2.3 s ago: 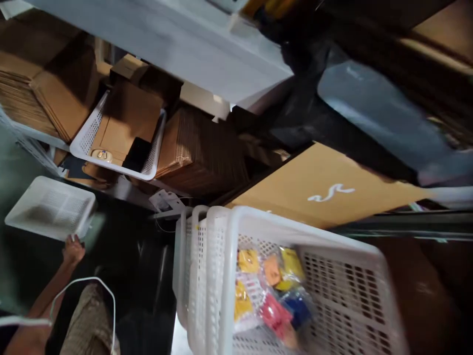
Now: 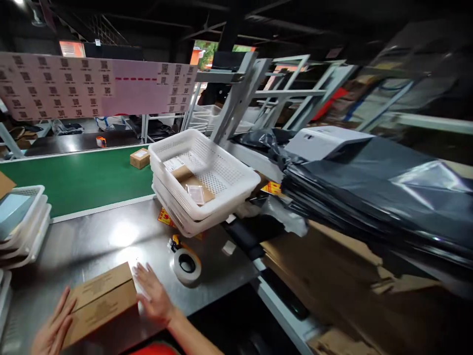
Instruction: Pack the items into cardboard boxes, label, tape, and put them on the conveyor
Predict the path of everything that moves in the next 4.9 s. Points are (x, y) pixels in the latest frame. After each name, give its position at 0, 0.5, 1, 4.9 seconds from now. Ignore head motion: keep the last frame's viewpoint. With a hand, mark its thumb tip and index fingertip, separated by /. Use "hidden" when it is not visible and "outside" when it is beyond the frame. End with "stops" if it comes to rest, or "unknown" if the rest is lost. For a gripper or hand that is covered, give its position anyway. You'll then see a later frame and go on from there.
yellow tape dispenser with tape roll: (185, 262) (172, 276) (105, 288) hidden
left hand: (70, 314)/(76, 296) (79, 307)/(87, 289) (79, 307)/(88, 291) unknown
right hand: (143, 282)/(136, 267) (180, 267)/(183, 262) (140, 284)/(124, 278) unknown

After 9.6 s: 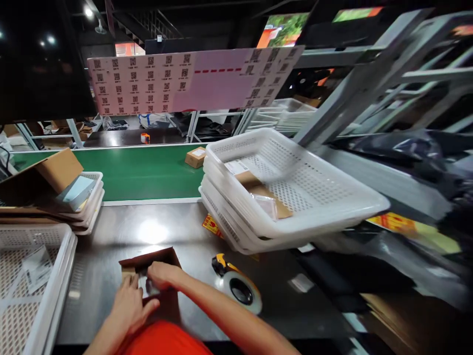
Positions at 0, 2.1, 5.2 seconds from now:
small printed cardboard box: (154, 284) (113, 305) (146, 276)
yellow tape dispenser with tape roll: (238, 284) (173, 280) hidden
left hand: (152, 297)/(144, 293) (149, 266)/(155, 277) (81, 265)/(86, 261)

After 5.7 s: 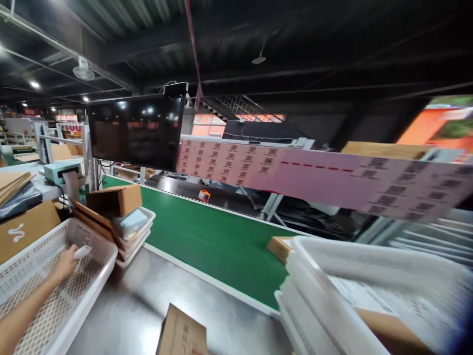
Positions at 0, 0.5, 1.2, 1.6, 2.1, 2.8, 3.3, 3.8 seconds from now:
shipping label: (105, 304) outside outside outside outside outside outside outside

